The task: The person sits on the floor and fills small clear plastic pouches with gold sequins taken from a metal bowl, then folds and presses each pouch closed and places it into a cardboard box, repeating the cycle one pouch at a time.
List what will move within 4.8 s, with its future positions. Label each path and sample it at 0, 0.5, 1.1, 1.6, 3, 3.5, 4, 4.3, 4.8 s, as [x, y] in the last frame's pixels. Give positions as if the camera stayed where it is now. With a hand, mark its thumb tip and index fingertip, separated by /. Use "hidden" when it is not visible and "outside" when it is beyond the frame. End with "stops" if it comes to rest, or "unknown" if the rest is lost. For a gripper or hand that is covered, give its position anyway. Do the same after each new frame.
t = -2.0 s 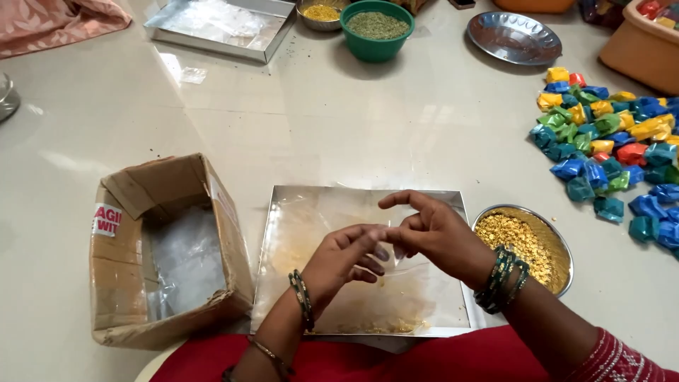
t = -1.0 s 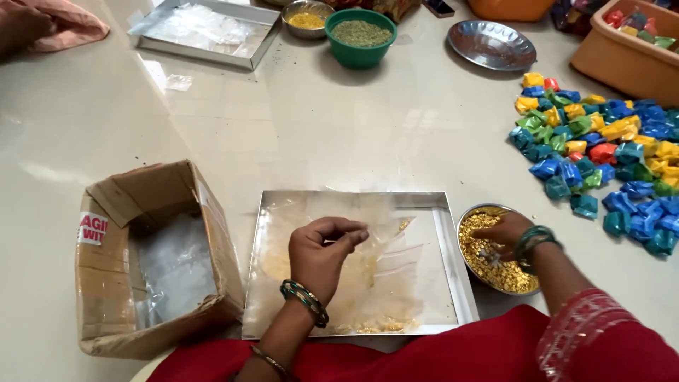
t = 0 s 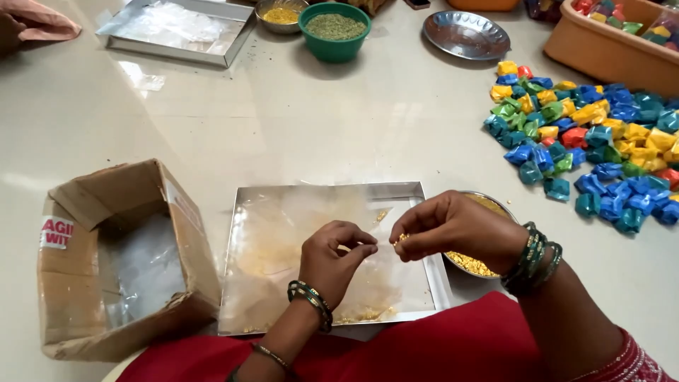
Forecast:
small clear plastic pouch: [380, 258] [381, 256] [381, 258] [380, 254] [378, 250] [378, 242] [379, 240] [376, 232] [375, 232]
left hand: [372, 247]/[373, 243] [371, 249]/[372, 245] [369, 252]/[370, 248] [365, 246]/[370, 241] [365, 244]/[367, 241] [362, 240]/[365, 237] [362, 237]/[365, 236] [362, 234]/[362, 225] [354, 231]/[358, 230]
right hand: [405, 246]/[394, 243] [391, 236]/[384, 230] [387, 247]/[381, 244] [389, 240]/[381, 237] [392, 240]/[397, 226] [392, 224]/[396, 217] [395, 217]/[401, 209] [389, 233]/[383, 207] [398, 231]/[385, 202]

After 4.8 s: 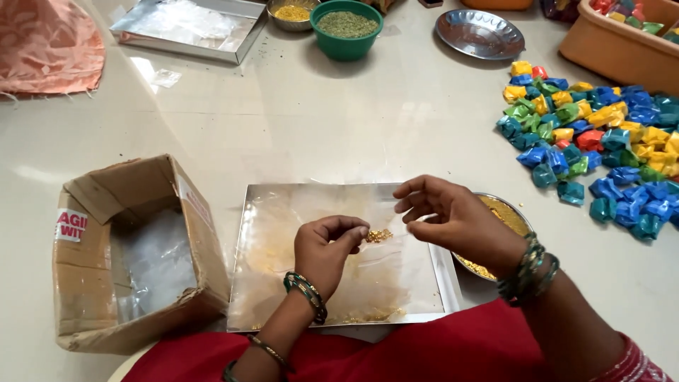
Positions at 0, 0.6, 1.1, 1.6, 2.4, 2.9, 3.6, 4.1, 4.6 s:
small clear plastic pouch: [384, 229] [395, 212] [392, 217] [390, 211] [390, 200] stops
left hand: [362, 228]/[367, 228] [349, 225]/[353, 222] [259, 187]/[264, 179] [260, 192]/[264, 183] [201, 192]/[202, 180] [200, 293]/[174, 286] [92, 281]/[89, 291] [170, 281]/[165, 284] [129, 294]/[121, 300]
right hand: [408, 229]/[395, 200] [425, 195]/[415, 194] [394, 220]/[399, 202] [397, 202]/[402, 200] [443, 183]/[441, 169] [551, 293]/[600, 278] [603, 246]/[613, 251] [507, 270]/[516, 263] [567, 266]/[573, 255]

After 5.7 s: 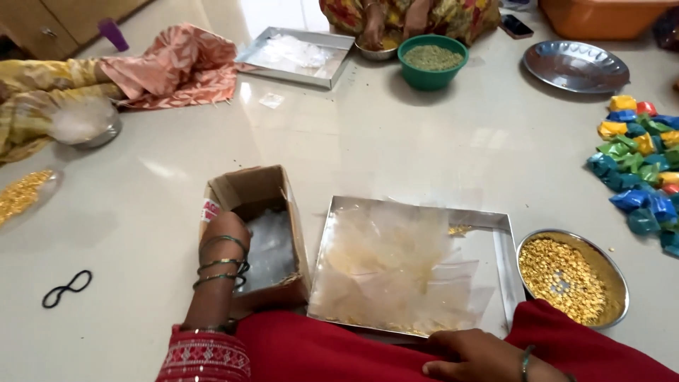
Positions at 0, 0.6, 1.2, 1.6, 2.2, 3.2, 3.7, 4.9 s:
small clear plastic pouch: hidden [399, 252] [419, 271] [418, 278] [429, 283] [421, 288] [427, 291] [435, 286]
left hand: [248, 234]/[243, 231] [381, 239]/[378, 247] [409, 265]/[416, 259] [409, 266]/[412, 264] [435, 303]/[431, 298] [407, 275]/[412, 271] [418, 281]/[409, 283] [429, 302]/[425, 289]
right hand: [430, 369]/[431, 349] [414, 261]/[409, 240] [426, 274]/[420, 275] [424, 286]/[413, 275] [435, 260]/[428, 261] [556, 303]/[561, 299] [551, 295]/[545, 290] [439, 284]/[434, 275]

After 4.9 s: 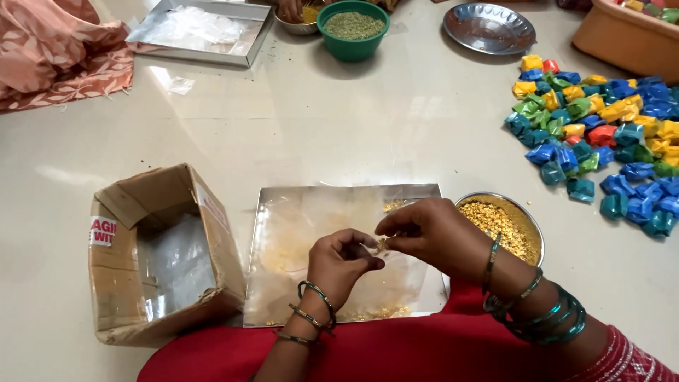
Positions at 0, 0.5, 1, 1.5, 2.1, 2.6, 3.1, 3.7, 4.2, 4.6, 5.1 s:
small clear plastic pouch: [382, 248] [384, 252] [387, 238] [408, 224] [391, 215] stops
small clear plastic pouch: hidden hidden hidden hidden hidden [189, 245] [185, 196] [357, 226] [341, 230] [342, 231] [349, 233]
left hand: [380, 262]/[375, 249] [384, 258]/[385, 234] [368, 247]/[373, 235] [282, 213]/[286, 203] [195, 273]/[171, 239] [192, 269]/[196, 266] [180, 206]/[183, 207] [345, 227]/[350, 223] [331, 220]/[333, 234] [329, 225]/[335, 225] [343, 224]/[337, 233]
right hand: [388, 244]/[382, 235] [487, 223]/[487, 216] [394, 220]/[385, 220] [415, 215]/[410, 214] [416, 188]/[416, 179] [437, 173]/[434, 169] [447, 166]/[439, 162] [372, 220]/[366, 223] [487, 230]/[496, 241] [488, 241]/[491, 235] [410, 194]/[399, 200]

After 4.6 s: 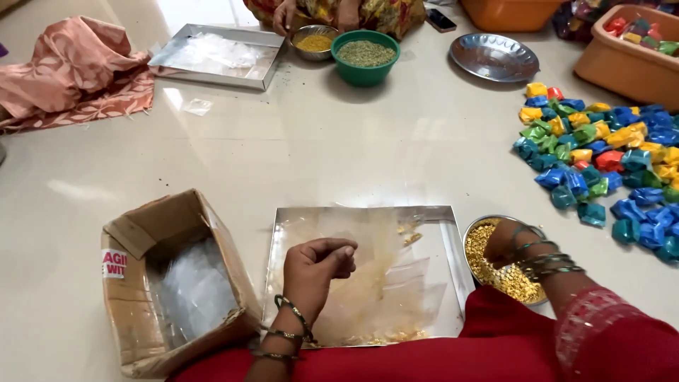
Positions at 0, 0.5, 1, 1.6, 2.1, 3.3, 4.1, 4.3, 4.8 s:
small clear plastic pouch: [359, 253] [366, 255] [373, 262] [375, 242] [376, 258] [387, 264] [401, 236] [413, 236] [413, 240]
left hand: [347, 247]/[353, 246] [362, 246]/[356, 255] [368, 252]/[365, 259] [361, 244]/[364, 241] [370, 257]/[360, 263] [370, 266]/[374, 265] [364, 260]/[368, 259] [350, 253]/[354, 249] [340, 250]/[344, 245]
right hand: [501, 262]/[503, 256] [429, 217]/[418, 223] [392, 266]/[389, 270] [386, 251]/[385, 255] [402, 252]/[391, 248] [405, 258]/[396, 252] [412, 221]/[404, 217] [452, 221]/[449, 217] [415, 231]/[424, 226]

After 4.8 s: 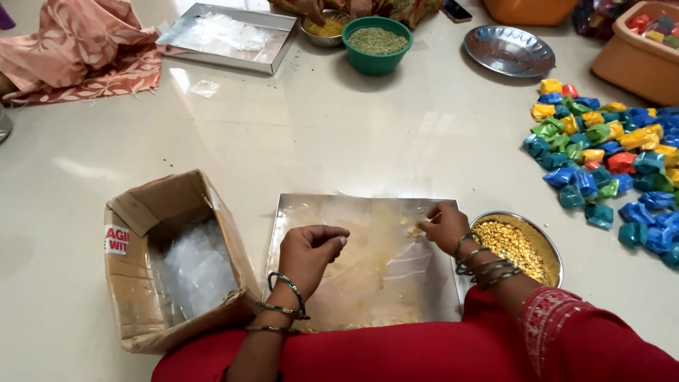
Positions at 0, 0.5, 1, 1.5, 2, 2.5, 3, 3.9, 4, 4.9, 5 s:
small clear plastic pouch: [417, 232] [408, 240] [407, 221] [409, 235] [409, 235] [409, 235] [409, 235] hidden hidden hidden hidden
clear plastic pouch: hidden hidden hidden hidden [202, 257] [194, 248] [184, 232] [374, 201] [378, 185] [380, 276] [381, 280]
left hand: [343, 239]/[347, 234] [338, 239]/[343, 234] [340, 236]/[344, 231] [224, 271]/[198, 239] [208, 272]/[205, 271] [207, 267]/[194, 262] [174, 236]/[170, 238] [348, 212]/[350, 211] [356, 213]/[359, 212] [377, 233]/[378, 225] [384, 237]/[388, 234]
right hand: [419, 223]/[429, 219] [417, 244]/[408, 240] [424, 244]/[406, 219] [436, 232]/[428, 230] [452, 213]/[445, 212] [447, 228]/[442, 224] [444, 232]/[440, 226] [419, 218]/[403, 215] [425, 216]/[413, 216] [419, 227]/[404, 228] [415, 232]/[401, 231]

